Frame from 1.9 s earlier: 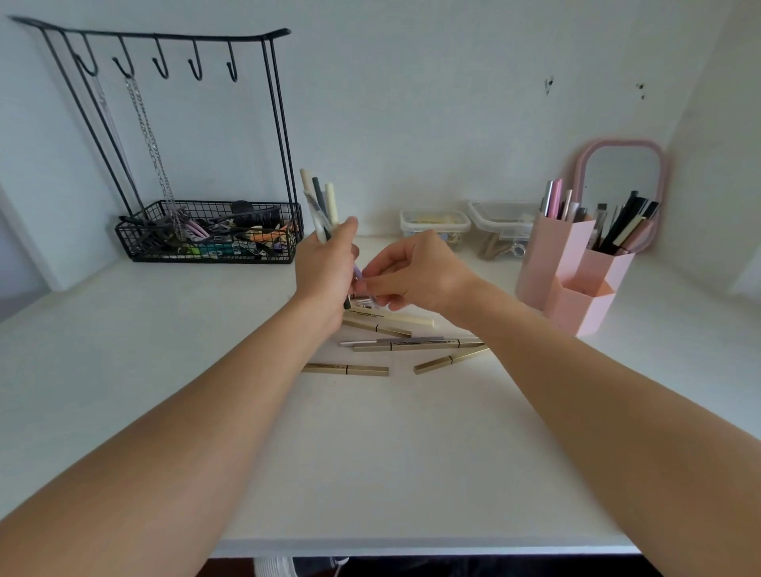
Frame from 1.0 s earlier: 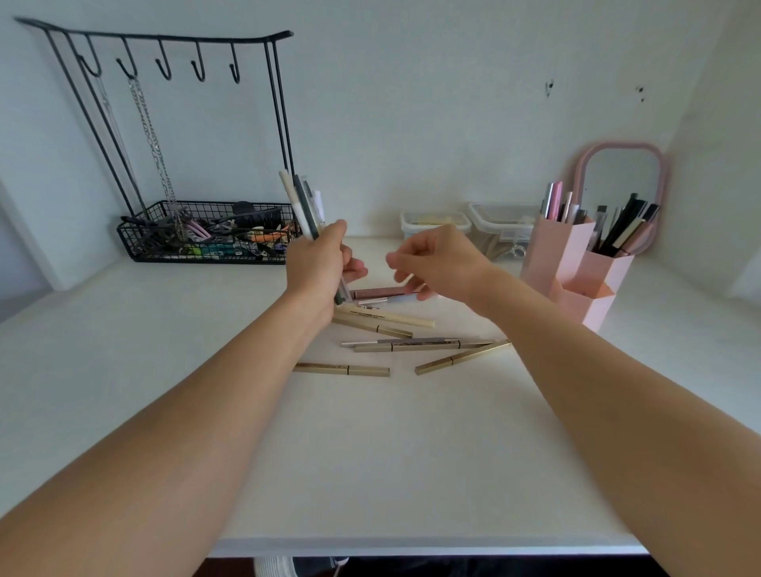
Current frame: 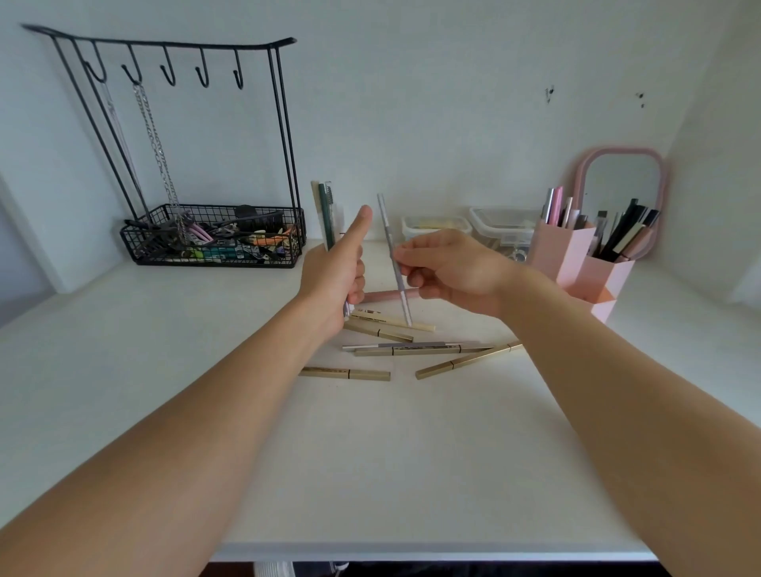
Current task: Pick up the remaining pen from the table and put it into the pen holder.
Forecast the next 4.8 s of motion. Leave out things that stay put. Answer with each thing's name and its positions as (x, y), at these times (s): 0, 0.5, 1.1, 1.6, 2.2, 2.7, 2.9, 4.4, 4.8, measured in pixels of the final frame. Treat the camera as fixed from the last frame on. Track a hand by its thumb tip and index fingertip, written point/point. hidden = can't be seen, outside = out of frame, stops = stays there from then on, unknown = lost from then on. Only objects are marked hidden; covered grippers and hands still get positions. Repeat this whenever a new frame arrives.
bunch of assorted pens: (333, 245) (356, 250) (341, 247) (314, 244) (316, 247) (324, 245) (326, 246) (334, 244) (318, 241)
slim silver pen: (395, 259) (374, 256) (353, 256) hidden hidden hidden hidden hidden hidden
dusty pink pen: (383, 295) (383, 295) (383, 295) (382, 295) (393, 291) (339, 241) (339, 241) hidden hidden
cream pen: (388, 320) (388, 320) (388, 320) (388, 320) (388, 320) (388, 320) (388, 320) (348, 242) hidden
left hand: (374, 207)/(357, 254) (389, 216)/(389, 262) (366, 226)/(369, 246) (343, 215)/(335, 244) (344, 215)/(339, 247) (374, 228)/(349, 250) (358, 234)/(356, 249) (363, 236)/(363, 248) (346, 233)/(338, 239)
right hand: (395, 258)/(397, 270) (382, 257)/(373, 260) (387, 259)/(388, 245) (417, 294)/(414, 295) (412, 292)/(412, 300) (358, 284)/(357, 291) (358, 291)/(360, 293) (370, 271)/(373, 264) (374, 311)/(374, 312)

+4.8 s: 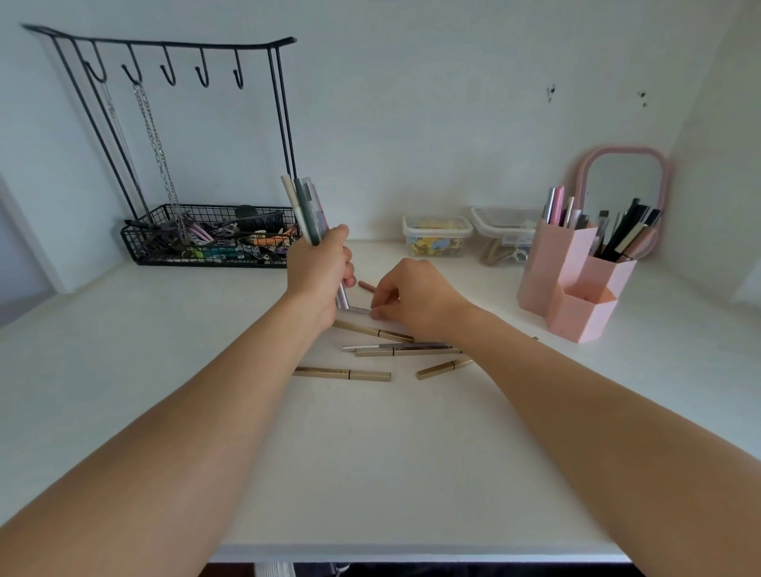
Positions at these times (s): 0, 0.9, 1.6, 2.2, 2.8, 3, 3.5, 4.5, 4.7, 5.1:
bunch of assorted pens: (319, 242) (337, 240) (333, 243) (335, 245) (324, 239) (324, 241) (325, 240) (335, 244) (322, 241) (336, 247)
white pen: (359, 310) (354, 216) (338, 233) hidden hidden hidden hidden hidden hidden hidden
dusty pink pen: (398, 302) (398, 302) (398, 302) (391, 239) (334, 232) (330, 231) (336, 232) hidden hidden hidden
gold pen: (371, 331) (371, 331) (371, 331) (371, 331) (371, 331) (371, 330) (402, 265) (345, 248) hidden hidden
left hand: (346, 233)/(339, 239) (401, 224)/(374, 241) (360, 224)/(359, 242) (387, 214)/(373, 245) (354, 221)/(357, 240) (348, 223)/(349, 240) (366, 208)/(357, 245) (360, 224)/(359, 244) (353, 217)/(346, 242) (370, 228)/(353, 248)
right hand: (375, 311)/(374, 312) (370, 263)/(364, 268) (400, 261)/(413, 268) (393, 264)/(395, 278) (367, 296)/(379, 297) (365, 325)/(378, 322) (412, 274)/(417, 286) (369, 285)/(384, 293) (394, 340)/(398, 328) (404, 351)/(413, 344)

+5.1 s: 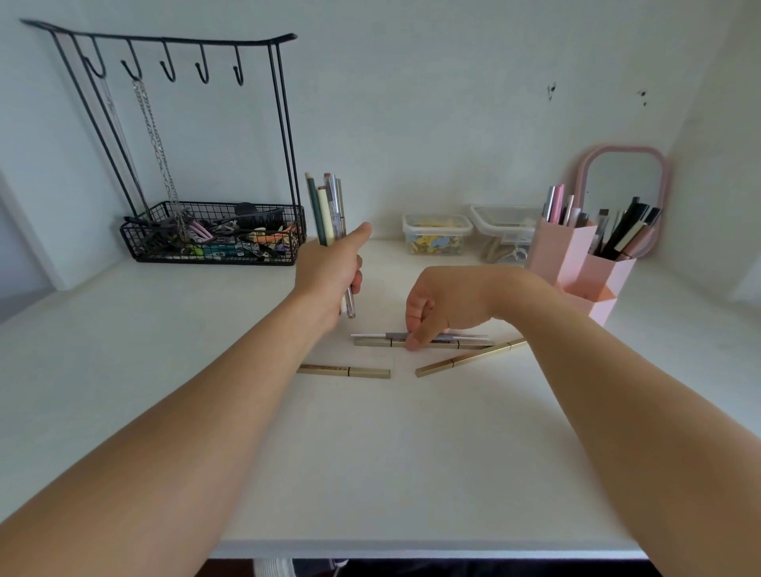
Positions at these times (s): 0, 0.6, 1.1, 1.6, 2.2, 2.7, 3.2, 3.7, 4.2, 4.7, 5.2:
bunch of assorted pens: (335, 244) (339, 243) (363, 253) (336, 244) (352, 249) (371, 253) (356, 251) (356, 249) (365, 258) (366, 255) (319, 247)
slim gray and silver pen: (415, 337) (407, 241) (380, 254) (346, 242) hidden hidden hidden hidden hidden hidden hidden
gold pen: (422, 344) (422, 344) (422, 344) (424, 338) (408, 252) (390, 254) (372, 246) (372, 243) hidden hidden hidden
gold pen: (478, 355) (478, 355) (478, 355) (478, 355) (478, 355) (478, 355) (478, 355) (446, 312) (393, 267) (379, 258) hidden
left hand: (369, 226)/(353, 246) (389, 208)/(377, 241) (392, 263)/(391, 265) (370, 219)/(355, 246) (390, 227)/(371, 251) (418, 263)/(406, 266) (402, 247)/(377, 269) (398, 229)/(375, 254) (397, 226)/(407, 261) (412, 229)/(397, 255) (352, 251)/(340, 249)
right hand: (403, 348)/(412, 341) (407, 237)/(405, 239) (383, 248)/(387, 255) (397, 348)/(411, 338) (405, 246)/(413, 255) (388, 242)/(390, 254) (410, 320)/(419, 314) (413, 294)/(420, 294) (395, 231)/(397, 236) (394, 228)/(392, 239) (354, 374)/(363, 365)

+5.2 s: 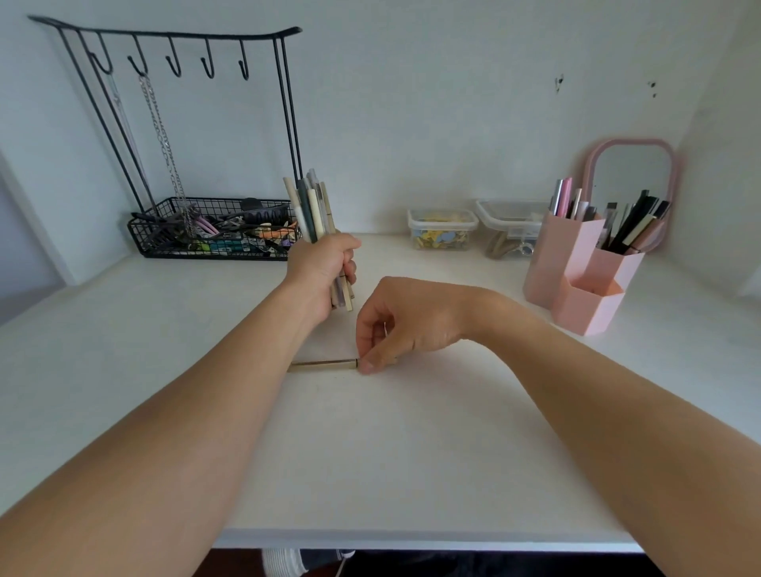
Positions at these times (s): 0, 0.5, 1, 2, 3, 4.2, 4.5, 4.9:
bunch of assorted pens: (325, 242) (347, 245) (351, 239) (499, 214) (642, 232) (550, 250) (536, 248) (474, 241)
gold pen: (334, 365) (373, 222) (378, 243) hidden hidden hidden hidden hidden
pink pen holder: (583, 272) (583, 272) (583, 272) (583, 272) (583, 272) (506, 275) (489, 275) (434, 267)
left hand: (358, 246)/(346, 244) (376, 221)/(377, 244) (376, 200)/(390, 244) (460, 301)/(448, 289) (458, 304)/(453, 304) (461, 300)/(444, 261) (461, 283)/(443, 256) (425, 250)/(414, 247)
right hand: (360, 368)/(369, 359) (381, 274)/(394, 284) (385, 298)/(393, 303) (468, 176)/(472, 208) (628, 193)/(625, 220) (486, 258)/(573, 211) (458, 305)/(496, 255) (413, 276)/(454, 245)

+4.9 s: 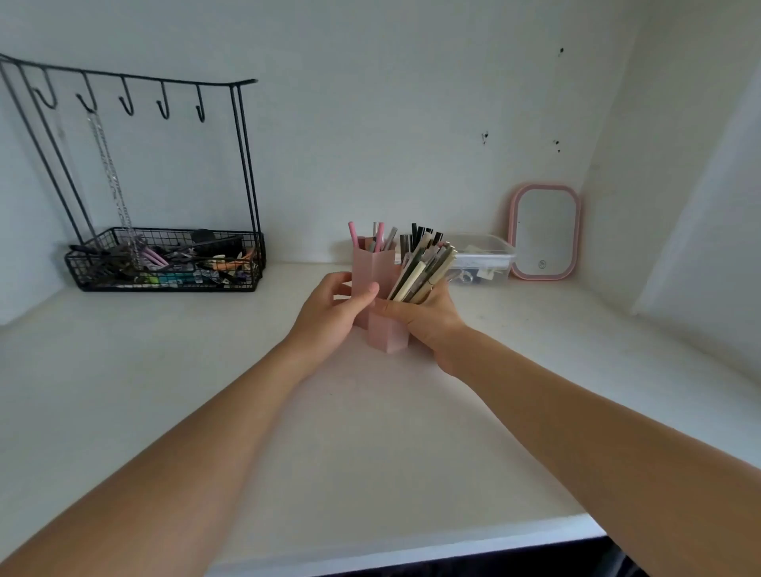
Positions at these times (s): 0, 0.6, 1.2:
bunch of assorted pens: (420, 274) (326, 246) (329, 229)
pink pen holder: (385, 297) (302, 263) (306, 248)
left hand: (377, 283)/(367, 279) (277, 270)/(294, 266) (280, 267)/(292, 266)
right hand: (367, 307)/(403, 276) (284, 283)/(325, 287) (294, 267)/(319, 264)

